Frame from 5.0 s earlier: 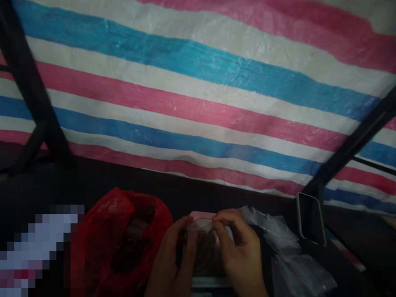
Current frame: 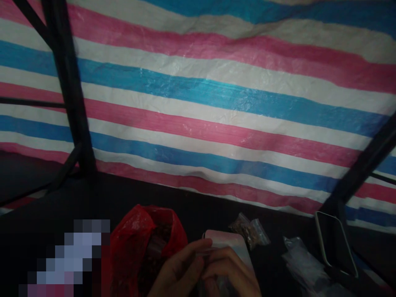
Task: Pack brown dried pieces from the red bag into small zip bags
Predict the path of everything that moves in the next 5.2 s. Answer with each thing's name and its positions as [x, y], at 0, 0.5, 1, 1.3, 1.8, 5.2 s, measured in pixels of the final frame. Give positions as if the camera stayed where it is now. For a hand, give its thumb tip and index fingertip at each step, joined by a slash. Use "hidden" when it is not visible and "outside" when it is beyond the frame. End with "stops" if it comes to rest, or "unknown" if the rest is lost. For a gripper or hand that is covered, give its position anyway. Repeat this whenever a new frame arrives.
small clear zip bag: [209, 272] [201, 271] [193, 270] [192, 279] [198, 286] [111, 287]

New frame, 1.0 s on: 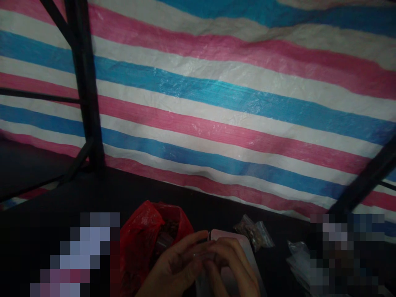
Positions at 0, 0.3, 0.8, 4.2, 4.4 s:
small clear zip bag: [204, 266] [203, 274] [209, 282] [131, 276] [133, 264]
red plastic bag of dried pieces: [153, 246] [153, 246] [153, 246] hidden [145, 251]
left hand: [203, 255]/[208, 236] [202, 246]/[205, 229] [208, 258]/[205, 233] [142, 255]/[156, 261] [147, 251]/[150, 261]
right hand: [210, 258]/[205, 250] [210, 258]/[203, 259] [208, 259]/[199, 259] unknown

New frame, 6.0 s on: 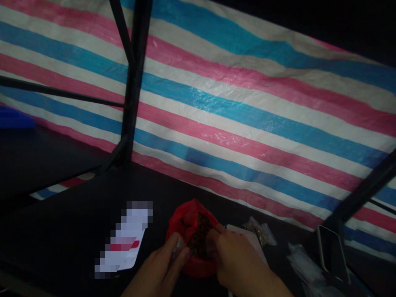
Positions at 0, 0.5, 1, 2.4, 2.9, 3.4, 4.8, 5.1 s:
small clear zip bag: [177, 252] [174, 252] [176, 240] [175, 241] [168, 237] [164, 236] [175, 237] [168, 231]
small clear plastic scoop cup: [210, 244] [199, 236] [202, 234] [202, 238] [192, 232] [191, 236] [203, 231] [200, 230]
left hand: [191, 250]/[189, 254] [176, 226]/[178, 238] [183, 228]/[179, 224] [190, 238]/[178, 226] [180, 237]/[176, 222] [179, 230]/[173, 219] [184, 233]/[181, 230] [179, 229]/[176, 223]
right hand: [224, 260]/[208, 250] [209, 246]/[189, 234] [203, 248]/[195, 231] [208, 238]/[195, 235] [202, 231]/[190, 226] [194, 245]/[181, 234] [210, 236]/[193, 231] [205, 219]/[196, 213]

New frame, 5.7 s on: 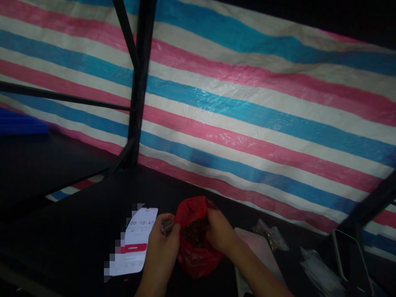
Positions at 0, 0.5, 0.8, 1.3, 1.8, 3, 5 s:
small clear zip bag: [170, 233] [164, 233] [169, 228] [188, 234] [188, 236] [196, 229] hidden
small clear plastic scoop cup: [203, 232] [199, 231] [202, 231] [202, 225] [196, 230] [206, 218] [199, 228]
right hand: [209, 229]/[193, 217] [200, 241]/[188, 232] [204, 241]/[193, 230] [206, 235]/[194, 223] [205, 239]/[184, 233] [207, 225]/[197, 210] [202, 236]/[193, 225]

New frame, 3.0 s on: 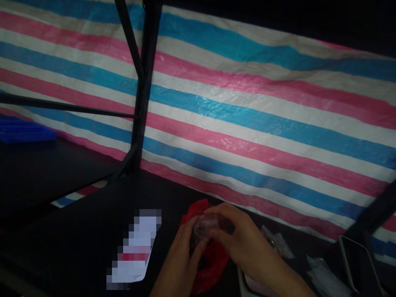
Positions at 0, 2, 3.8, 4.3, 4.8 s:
small clear zip bag: [198, 236] hidden [268, 255] [264, 257] [264, 257]
small clear plastic scoop cup: [208, 224] [201, 235] [212, 235] stops
right hand: [209, 231]/[200, 217] [205, 243]/[195, 232] [266, 260]/[262, 255] [288, 246]/[282, 238] [282, 248]/[276, 245]

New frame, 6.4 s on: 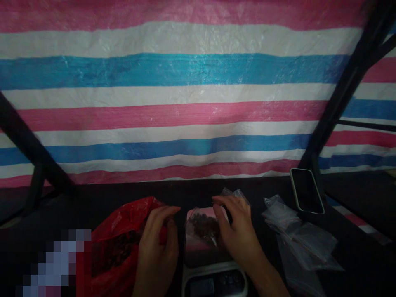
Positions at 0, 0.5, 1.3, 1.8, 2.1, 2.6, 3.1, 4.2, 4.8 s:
small clear zip bag: [204, 227] [204, 227] [200, 226] [202, 218] [151, 235] [144, 236] [155, 234] [211, 228] [211, 228]
left hand: [173, 218]/[179, 213] [154, 282]/[168, 280] unknown
right hand: [215, 206]/[210, 200] [244, 195]/[234, 198] [199, 233]/[195, 213] [195, 223]/[194, 208] [151, 243]/[140, 226] [144, 245]/[130, 229] [145, 243]/[148, 220] [233, 199]/[231, 193] [237, 196]/[232, 194]

